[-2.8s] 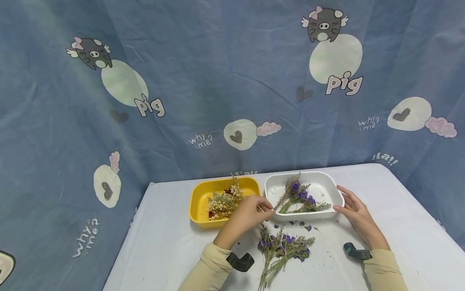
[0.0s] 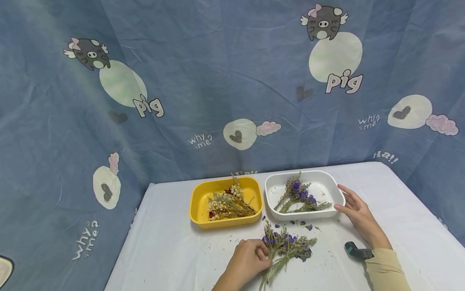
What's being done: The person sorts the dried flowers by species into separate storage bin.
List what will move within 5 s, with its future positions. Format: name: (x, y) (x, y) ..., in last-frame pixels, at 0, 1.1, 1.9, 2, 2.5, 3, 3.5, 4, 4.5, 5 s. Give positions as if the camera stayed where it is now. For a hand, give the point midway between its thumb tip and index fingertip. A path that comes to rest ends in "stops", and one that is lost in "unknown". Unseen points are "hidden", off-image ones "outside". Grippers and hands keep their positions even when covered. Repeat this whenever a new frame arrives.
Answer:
bunch of purple dried flowers: (270, 251) (276, 255) (282, 258) (281, 257) (276, 250) (270, 241) (270, 230) (275, 216) (287, 203) (296, 197)
left hand: (263, 259) (268, 259) (273, 257) (274, 257) (269, 251) (263, 245) (262, 233) (265, 219) (275, 205) (284, 197)

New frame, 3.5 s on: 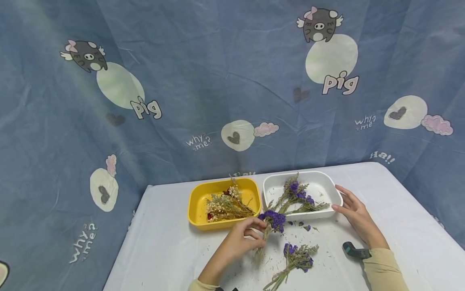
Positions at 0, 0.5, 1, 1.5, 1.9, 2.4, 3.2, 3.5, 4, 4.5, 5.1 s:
bunch of purple dried flowers: (268, 230) (273, 217) (285, 204) (294, 198) (298, 199) stops
left hand: (260, 234) (263, 220) (273, 205) (282, 198) (287, 199) (288, 202) (286, 201) (281, 203) (273, 230) (279, 260) (284, 272)

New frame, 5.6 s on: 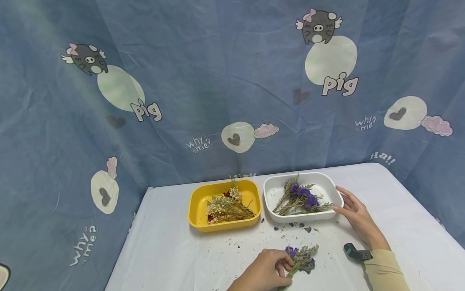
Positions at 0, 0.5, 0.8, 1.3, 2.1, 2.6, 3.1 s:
bunch of purple dried flowers: (296, 265) (298, 266) (295, 263) (286, 247) (292, 212) (299, 200) (302, 205)
left hand: (286, 274) (287, 274) (285, 271) (276, 253) (278, 215) (287, 202) (294, 207)

